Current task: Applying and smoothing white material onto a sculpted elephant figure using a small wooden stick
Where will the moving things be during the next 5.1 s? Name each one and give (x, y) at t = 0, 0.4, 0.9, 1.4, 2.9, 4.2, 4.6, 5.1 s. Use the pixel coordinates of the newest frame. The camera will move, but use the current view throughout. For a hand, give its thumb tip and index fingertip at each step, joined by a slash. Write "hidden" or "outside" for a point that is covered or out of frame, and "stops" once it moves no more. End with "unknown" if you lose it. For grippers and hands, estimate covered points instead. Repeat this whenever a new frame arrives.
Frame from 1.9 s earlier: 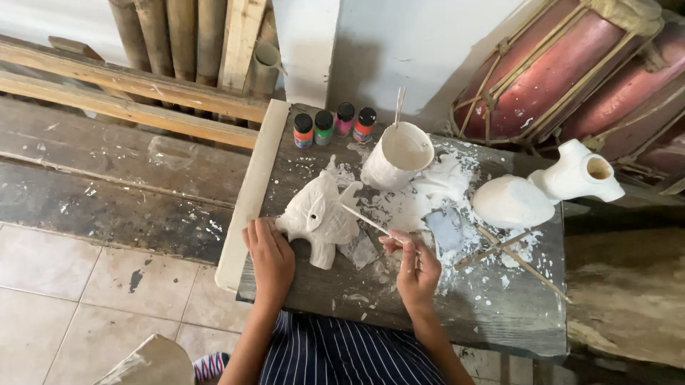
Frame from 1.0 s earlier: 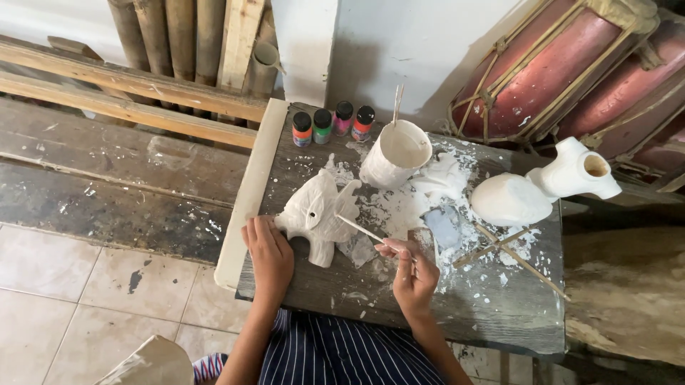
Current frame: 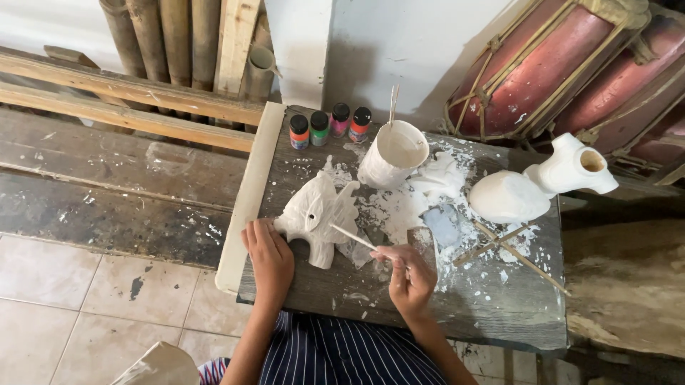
thin white-coated wooden stick: (364, 243) (382, 220) (354, 254) (379, 217) (374, 215) (345, 258) (386, 210) (365, 239)
right hand: (395, 258)/(381, 251) (422, 225)/(400, 225) (382, 269)/(370, 265) (412, 231)/(397, 226) (412, 214)/(393, 216) (373, 276)/(359, 268) (424, 219)/(405, 216) (400, 246)/(384, 242)

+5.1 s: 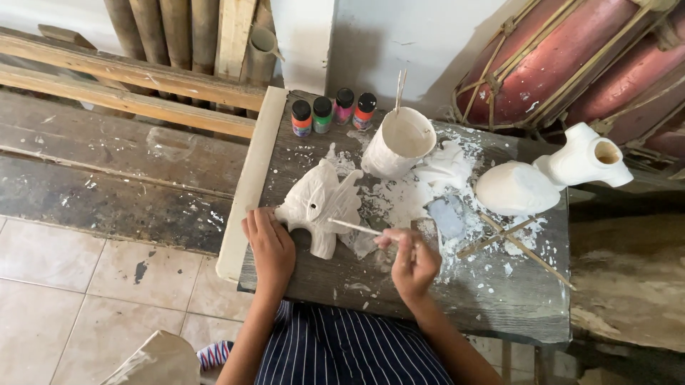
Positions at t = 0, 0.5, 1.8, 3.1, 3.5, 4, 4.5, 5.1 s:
thin white-coated wooden stick: (367, 230) (356, 245) (392, 208) (370, 217) (361, 218) (383, 211) (385, 209) (388, 222)
right hand: (402, 238)/(386, 233) (375, 275)/(367, 264) (429, 216)/(411, 215) (405, 223)/(387, 220) (380, 246)/(372, 237) (423, 201)/(401, 210) (422, 200)/(407, 213) (413, 225)/(404, 229)

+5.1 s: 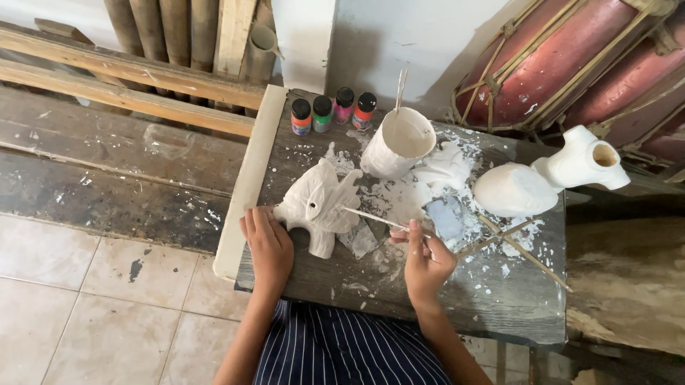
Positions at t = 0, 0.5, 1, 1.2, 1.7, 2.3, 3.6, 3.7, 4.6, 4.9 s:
thin white-coated wooden stick: (386, 222) (380, 227) (374, 231) (370, 232) (390, 223) (373, 225) (386, 199) (374, 209) (353, 241) (372, 217)
right hand: (412, 226)/(403, 229) (409, 239)/(399, 231) (399, 252)/(389, 243) (395, 262)/(388, 247) (421, 231)/(407, 227) (394, 238)/(387, 236) (416, 205)/(403, 205) (398, 220)/(390, 219) (370, 270)/(366, 263) (410, 216)/(394, 217)

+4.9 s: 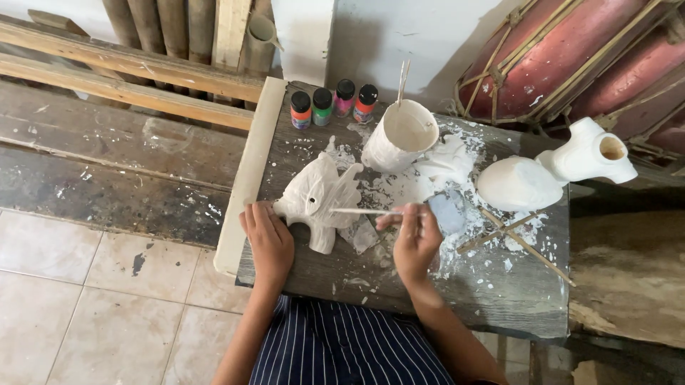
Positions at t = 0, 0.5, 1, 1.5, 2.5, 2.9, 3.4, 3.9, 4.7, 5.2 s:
thin white-coated wooden stick: (374, 212) (346, 240) (386, 192) (375, 194) (358, 225) (394, 199) (365, 228) (358, 240) (361, 248) (405, 216)
right hand: (412, 211)/(395, 212) (363, 265)/(356, 258) (419, 200)/(405, 201) (410, 195)/(394, 196) (375, 246)/(370, 240) (429, 201)/(414, 203) (397, 235)/(389, 237) (381, 253)/(374, 255) (382, 266)/(374, 261) (443, 214)/(424, 220)

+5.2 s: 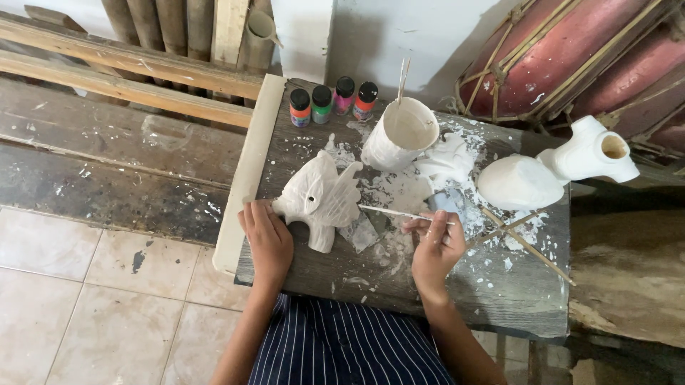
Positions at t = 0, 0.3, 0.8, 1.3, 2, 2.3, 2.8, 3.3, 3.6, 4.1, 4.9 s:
thin white-coated wooden stick: (405, 215) (388, 211) (387, 211) (368, 232) (370, 226) (393, 228) (391, 216) (393, 211) (392, 209) (385, 211) (383, 211)
right hand: (443, 213)/(424, 220) (427, 204)/(409, 212) (420, 208)/(406, 212) (397, 256)/(390, 245) (398, 256)/(388, 244) (426, 239)/(416, 231) (420, 221)/(407, 218) (424, 215)/(409, 214) (421, 210)/(407, 209) (416, 209)/(402, 211) (419, 206)/(400, 213)

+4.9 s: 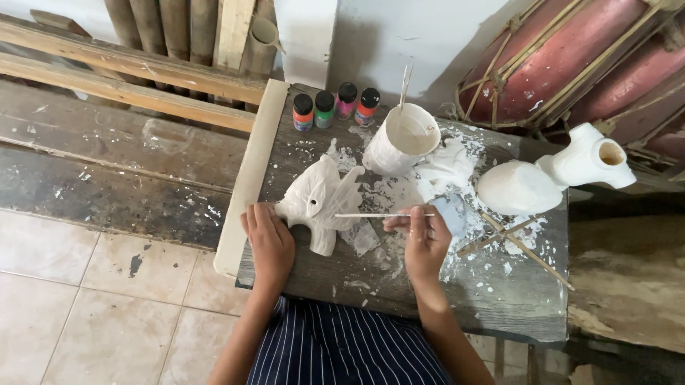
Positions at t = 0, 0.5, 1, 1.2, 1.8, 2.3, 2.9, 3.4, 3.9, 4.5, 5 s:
thin white-coated wooden stick: (384, 215) (395, 201) (388, 203) (381, 208) (386, 204) (394, 201) (393, 197) (385, 193) (381, 206) (387, 205) (376, 222)
right hand: (420, 210)/(401, 217) (431, 202)/(414, 204) (424, 203)/(407, 205) (416, 205)/(399, 209) (420, 205)/(404, 207) (429, 206)/(412, 205) (426, 201)/(408, 201) (416, 197)/(401, 196) (411, 202)/(396, 206) (419, 211)/(406, 207) (400, 242)/(388, 235)

